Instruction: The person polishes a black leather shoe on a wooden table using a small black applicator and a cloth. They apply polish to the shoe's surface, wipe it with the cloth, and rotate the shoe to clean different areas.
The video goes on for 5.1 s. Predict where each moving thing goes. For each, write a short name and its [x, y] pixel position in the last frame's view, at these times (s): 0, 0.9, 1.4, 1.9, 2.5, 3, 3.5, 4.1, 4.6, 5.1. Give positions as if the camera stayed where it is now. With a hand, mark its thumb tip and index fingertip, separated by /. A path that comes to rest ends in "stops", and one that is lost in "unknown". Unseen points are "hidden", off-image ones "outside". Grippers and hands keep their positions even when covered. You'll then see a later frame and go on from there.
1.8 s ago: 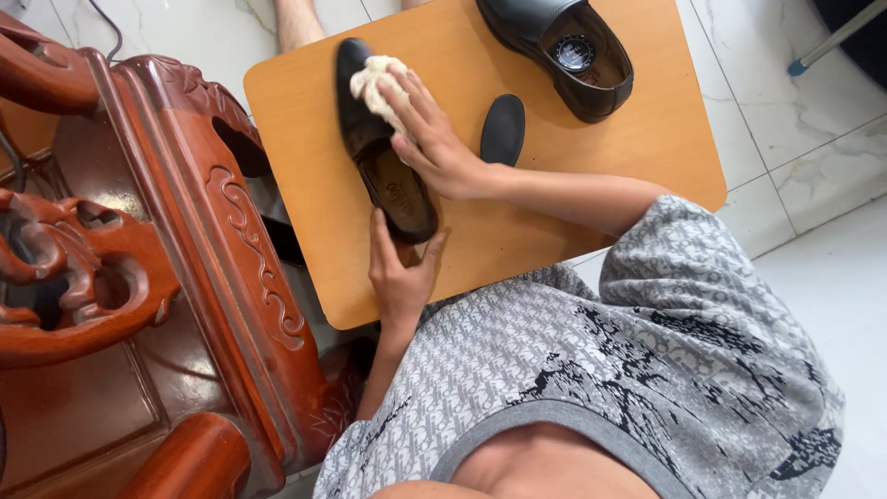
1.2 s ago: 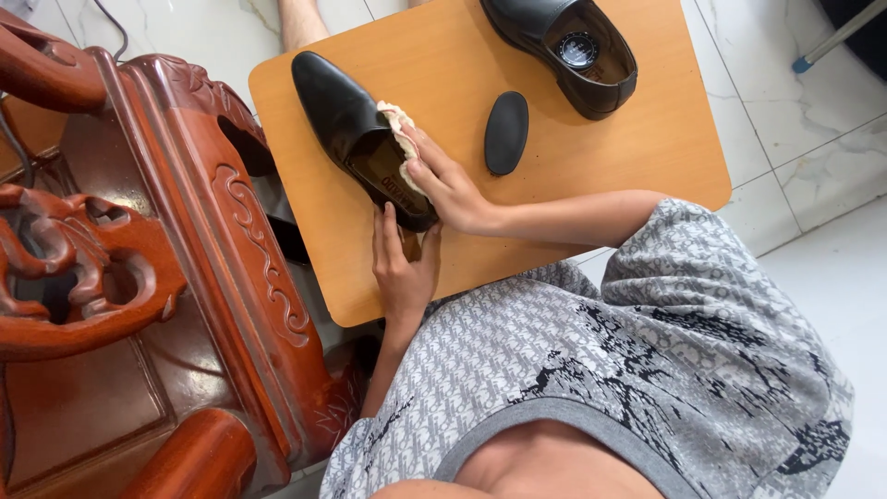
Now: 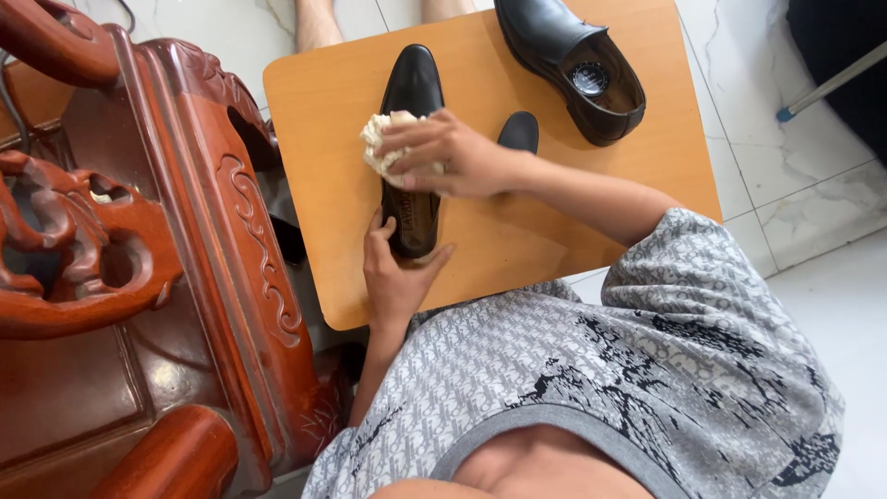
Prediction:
black leather shoe: [412, 154] [425, 159] [422, 159] [430, 156] [433, 172] [432, 168] [430, 161] [428, 169] [417, 165] [417, 168]
cream cloth: [395, 147] [400, 128] [420, 84] [436, 69] [400, 158] [390, 167] [380, 183] [379, 170] [382, 224] [413, 243]
left hand: [443, 244]/[394, 225] [433, 241]/[385, 218] [427, 245]/[382, 219] [429, 249]/[380, 223] [430, 249]/[385, 222] [427, 247]/[382, 221] [431, 243]/[374, 213] [434, 246]/[333, 215] [421, 245]/[352, 211] [377, 286]/[381, 211]
right hand: [407, 173]/[398, 169] [404, 145]/[390, 146] [410, 122]/[399, 111] [421, 113]/[410, 89] [412, 173]/[394, 173] [411, 182]/[384, 176] [371, 189]/[381, 199] [369, 208]/[376, 203] [376, 285]/[391, 266] [420, 288]/[446, 284]

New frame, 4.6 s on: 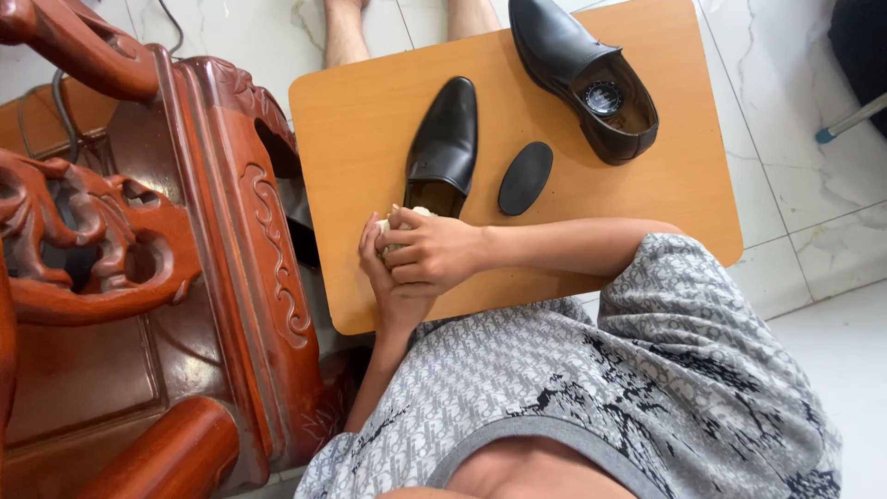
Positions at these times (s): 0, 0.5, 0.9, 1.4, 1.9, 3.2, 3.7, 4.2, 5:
cream cloth: [402, 233] [432, 253] [465, 262] [475, 199] [416, 133] [421, 138] [438, 165] [442, 244] [453, 225]
left hand: [439, 254]/[374, 219] [395, 292]/[402, 220] [433, 247]/[413, 218] [431, 238]/[412, 214] [476, 262]/[442, 221] [473, 261]/[411, 225] [474, 256]/[420, 237] [456, 255]/[390, 226] [468, 259]/[408, 229]
right hand: [393, 290]/[409, 273] [436, 296]/[461, 293] [453, 304]/[485, 303] [463, 223]/[484, 219] [401, 163]/[402, 158] [400, 163]/[416, 169] [397, 204]/[417, 196] [419, 289]/[436, 282] [447, 271]/[441, 237]

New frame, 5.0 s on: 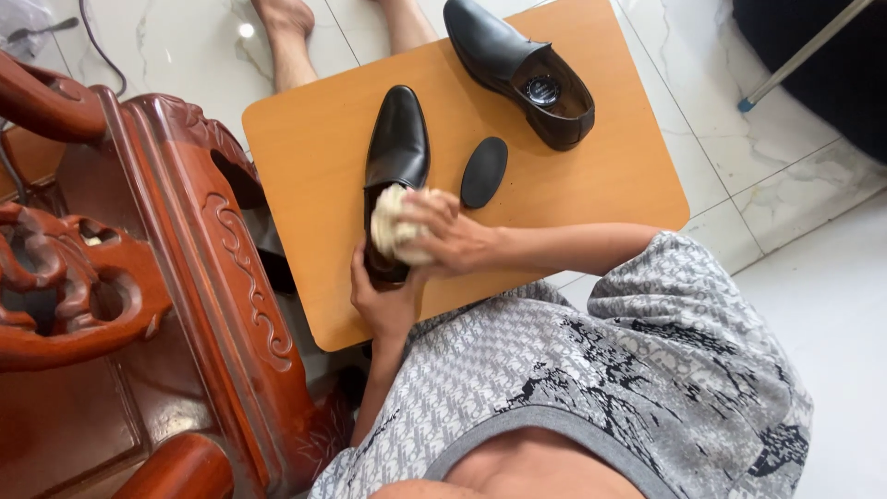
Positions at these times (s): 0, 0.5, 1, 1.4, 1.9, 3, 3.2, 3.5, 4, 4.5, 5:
black leather shoe: [395, 186] [376, 184] [389, 186] [389, 184] [389, 188] [381, 187] [384, 188] [388, 187] stops
cream cloth: [402, 223] [372, 161] [357, 155] [367, 110] [367, 128] [405, 85] [417, 69] stops
black oval polish applicator: [484, 172] [484, 172] [484, 172] [484, 172] [484, 172] [407, 133] [380, 136] [383, 133] [390, 120] [406, 118] [418, 134]
right hand: [408, 274]/[396, 240] [373, 201]/[361, 147] [361, 170]/[349, 161] [363, 145]/[359, 137] [359, 163]/[360, 156] [399, 148]/[391, 93] [363, 152]/[350, 113] [363, 150]/[353, 126] [366, 145]/[359, 120] [378, 147]/[374, 126] [399, 158]/[393, 138]

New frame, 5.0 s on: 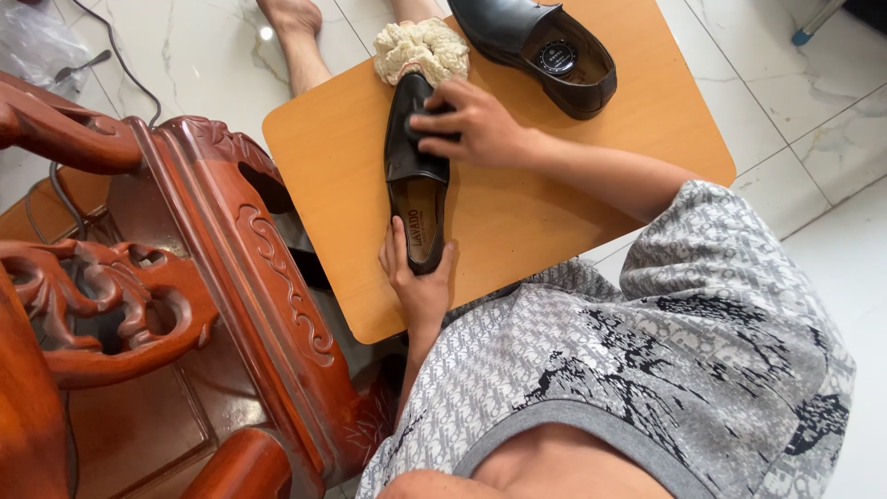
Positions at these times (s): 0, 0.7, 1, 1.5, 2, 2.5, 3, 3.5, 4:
black oval polish applicator: [435, 118] [409, 155] [413, 111] [417, 111] [430, 118] [407, 127] [423, 112] [414, 150] [409, 178]
right hand: [420, 145]/[412, 126] [399, 170]/[390, 152] [396, 141]/[388, 119] [401, 137]/[393, 116] [410, 145]/[402, 126] [394, 154]/[384, 137] [410, 139]/[400, 119] [408, 174]/[393, 160] [405, 198]/[387, 184]

